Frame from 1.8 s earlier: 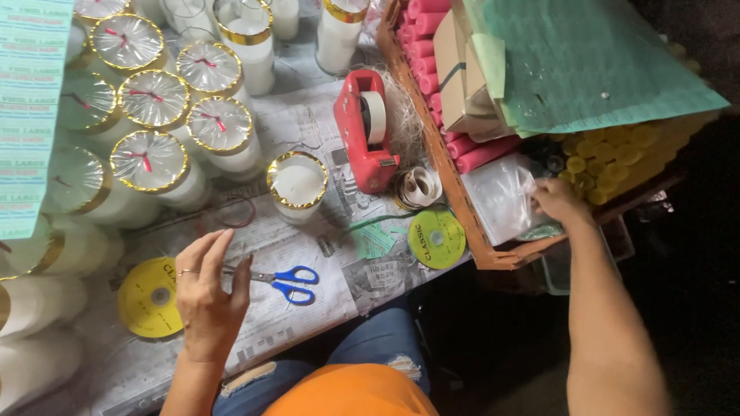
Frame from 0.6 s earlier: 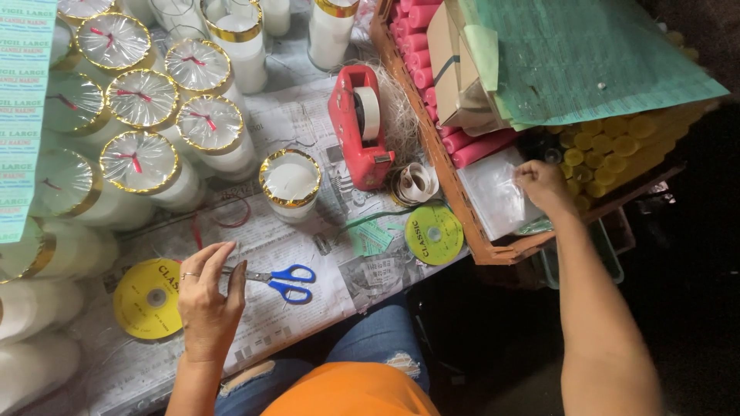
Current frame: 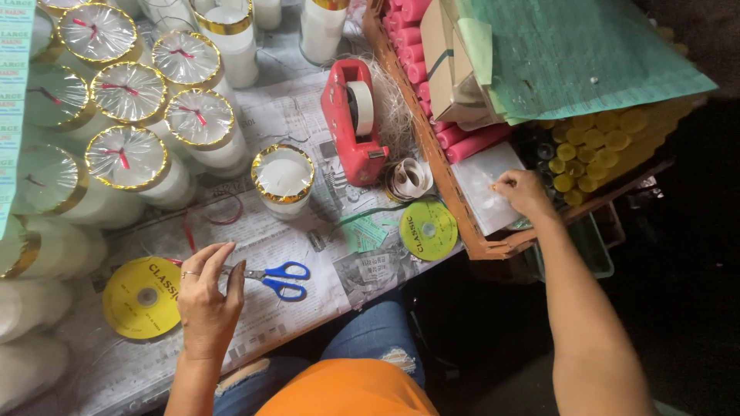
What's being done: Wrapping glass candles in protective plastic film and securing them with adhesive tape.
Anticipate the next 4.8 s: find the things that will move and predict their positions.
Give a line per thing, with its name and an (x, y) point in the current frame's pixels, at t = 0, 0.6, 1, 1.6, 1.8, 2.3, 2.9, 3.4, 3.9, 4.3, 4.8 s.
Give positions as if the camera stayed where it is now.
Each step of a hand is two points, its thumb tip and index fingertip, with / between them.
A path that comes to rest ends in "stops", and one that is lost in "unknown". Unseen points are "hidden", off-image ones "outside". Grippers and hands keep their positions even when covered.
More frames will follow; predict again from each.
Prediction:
clear plastic sleeve: (490, 188) (501, 183) (537, 170) (584, 153) (642, 144) (484, 204) (382, 192) (256, 204) (158, 327) (149, 335) (210, 304)
clear plastic sleeve: hidden hidden hidden hidden hidden hidden hidden (302, 246) (267, 285) (466, 214) (513, 186)
left hand: (239, 263)/(232, 245) (230, 264)/(224, 246) (230, 261)/(224, 243) (225, 262)/(219, 244) (227, 262)/(221, 243) (417, 288)/(410, 182) (342, 195)/(344, 188) (227, 216)/(219, 198) (84, 333)/(80, 325) (88, 308)/(82, 302) (180, 251)/(182, 225)
right hand: (497, 187)/(497, 192) (525, 171)/(531, 157) (574, 154)/(584, 165) (667, 134)/(668, 145) (724, 124)/(718, 128) (534, 231)/(499, 227) (395, 263)/(403, 205) (291, 291)/(304, 233) (301, 263)/(300, 262) (474, 199)/(473, 197) (533, 180)/(538, 172)

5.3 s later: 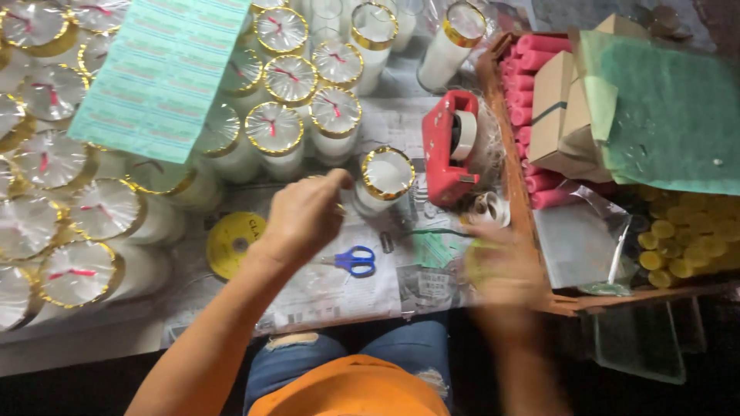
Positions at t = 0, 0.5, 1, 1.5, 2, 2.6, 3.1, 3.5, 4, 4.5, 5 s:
white glass candle with gold rim: (384, 179) (384, 179) (384, 179) (384, 179) (384, 179) (384, 179) (384, 179) (384, 179) (384, 179) (384, 179) (404, 185)
clear plastic sleeve: (335, 260) (363, 247) (339, 250) (337, 268) (365, 258) (366, 230) (316, 267) (315, 241) (351, 262) (313, 251) (328, 227)
left hand: (329, 207)/(346, 184) (311, 190)/(303, 152) (304, 211)/(290, 221) (322, 259)/(312, 240) (352, 300)/(356, 311) (349, 276)/(347, 251) (341, 311)/(350, 313) (304, 249)/(284, 257) (328, 288)/(349, 289) (275, 256)/(287, 228) (303, 221)/(313, 194)
right hand: (495, 244)/(482, 219) (379, 219)/(376, 214) (377, 233)/(378, 230) (358, 249)/(372, 254) (354, 237)/(366, 197) (375, 227)/(393, 186) (354, 228)/(346, 195) (334, 269)/(330, 258) (380, 246)/(379, 221) (373, 197)/(383, 177) (410, 193)/(446, 148)

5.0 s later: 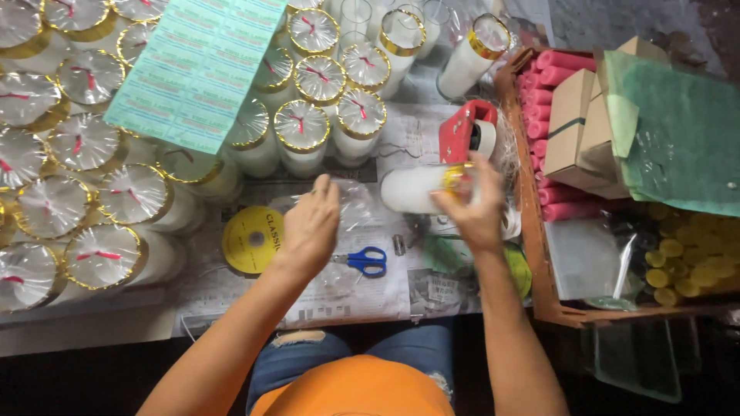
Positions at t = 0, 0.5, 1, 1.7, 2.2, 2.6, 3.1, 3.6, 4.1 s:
white glass candle with gold rim: (425, 188) (412, 208) (398, 185) (397, 183) (397, 183) (397, 183) (404, 185) (411, 187) (396, 194)
clear plastic sleeve: (345, 225) (363, 222) (376, 197) (395, 186) (402, 172) (404, 173) (455, 178) (411, 188) (404, 192)
left hand: (321, 219)/(332, 192) (380, 218)/(378, 194) (376, 199)/(382, 170) (363, 163)/(367, 162) (365, 122)/(365, 115) (366, 164)/(371, 152) (474, 197)/(420, 165) (422, 139)/(412, 151) (423, 138)/(415, 158)
right hand: (430, 197)/(467, 154) (420, 225)/(463, 197) (380, 202)/(412, 151) (432, 175)/(428, 170) (460, 157)/(457, 151) (457, 181)/(447, 172) (532, 166)/(529, 168) (437, 223)/(446, 201) (436, 211)/(433, 201)

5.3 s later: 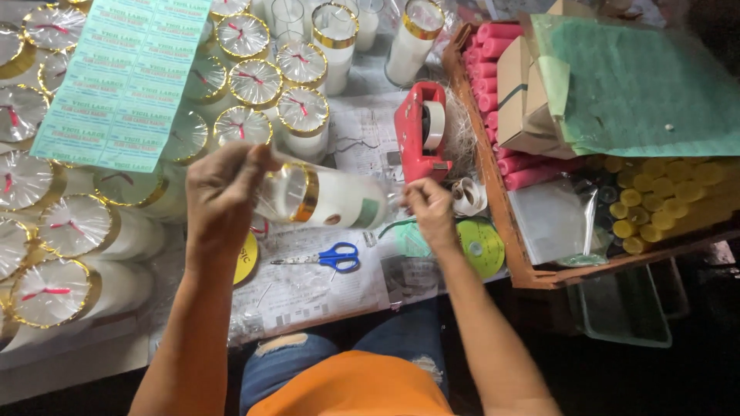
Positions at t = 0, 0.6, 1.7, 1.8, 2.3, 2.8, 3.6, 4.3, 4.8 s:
white glass candle with gold rim: (330, 198) (347, 200) (347, 200) (347, 200) (348, 203) (347, 201) (352, 200) (343, 196) (345, 194)
clear plastic sleeve: (324, 196) (325, 200) (326, 201) (332, 202) (339, 203) (334, 201) stops
left hand: (267, 147)/(280, 168) (274, 226)/(266, 208) (248, 191)/(230, 189) (302, 201)/(289, 170) (326, 215)/(321, 190) (313, 198)/(306, 199) (316, 192)/(328, 193) (307, 224)/(320, 186) (309, 221)/(320, 180)
right hand: (402, 188)/(399, 193) (407, 182)/(405, 183) (420, 193)/(419, 193) (421, 193)/(419, 191) (379, 210)/(375, 183) (384, 198)/(386, 196) (392, 182)/(393, 188) (442, 163)/(440, 160) (430, 188)/(430, 189)

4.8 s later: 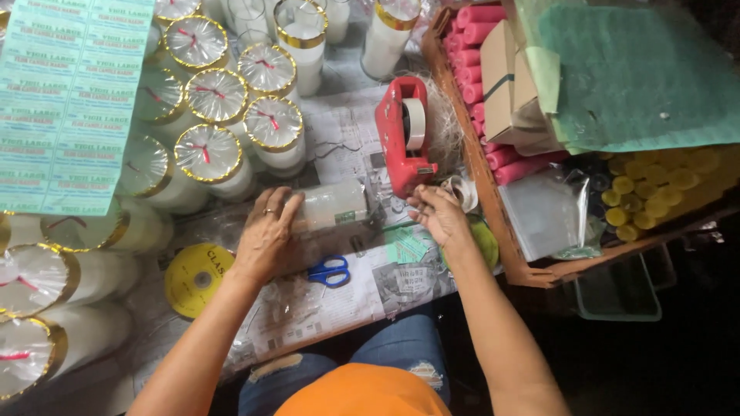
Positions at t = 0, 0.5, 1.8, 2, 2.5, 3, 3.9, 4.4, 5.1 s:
white glass candle with gold rim: (328, 207) (326, 209) (330, 209) (328, 207) (312, 218) (308, 218) (329, 200) (318, 203) (328, 193)
clear plastic sleeve: (320, 210) (317, 213) (320, 211) (319, 210) (303, 221) (303, 219) (327, 206) (320, 204) (328, 196)
left hand: (293, 238)/(301, 195) (298, 236)/(299, 197) (304, 248)/(302, 195) (307, 250)/(301, 195) (298, 248)/(282, 193) (315, 249)/(302, 197) (323, 168)/(321, 147) (328, 207)/(336, 179) (335, 197)/(331, 181)
right hand: (418, 191)/(418, 192) (356, 198)/(356, 190) (427, 188)/(428, 190) (408, 198)/(407, 198) (296, 212)/(300, 202) (322, 189)/(318, 187) (322, 227)/(349, 183) (336, 193)/(332, 194) (426, 157)/(427, 158)

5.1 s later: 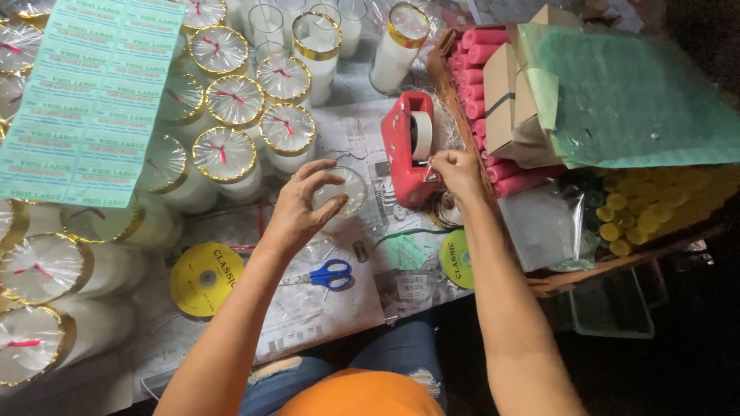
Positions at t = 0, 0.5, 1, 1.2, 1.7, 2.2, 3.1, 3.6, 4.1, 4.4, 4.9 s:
white glass candle with gold rim: (339, 194) (342, 196) (338, 191) (339, 193) (340, 195) (343, 199) (335, 204) (364, 224) (341, 197) (352, 187) (344, 191)
clear plastic sleeve: (338, 198) (340, 201) (338, 189) (339, 193) (340, 195) (343, 199) (336, 206) (360, 215) (345, 189) (351, 176) (343, 187)
left hand: (345, 198)/(341, 183) (346, 194)/(341, 185) (336, 191)/(337, 189) (335, 191)/(334, 190) (337, 190)/(335, 189) (337, 190)/(336, 190) (310, 220)/(314, 212) (394, 223)/(365, 203) (358, 227)/(329, 170) (348, 184)/(345, 173) (322, 210)/(291, 162)
right hand: (431, 166)/(431, 167) (396, 210)/(394, 208) (344, 191)/(353, 188) (346, 169)/(354, 165) (429, 163)/(430, 167) (395, 213)/(399, 215) (333, 167)/(322, 171) (383, 214)/(388, 180) (391, 182)/(385, 140) (331, 203)/(331, 163) (417, 188)/(411, 160)

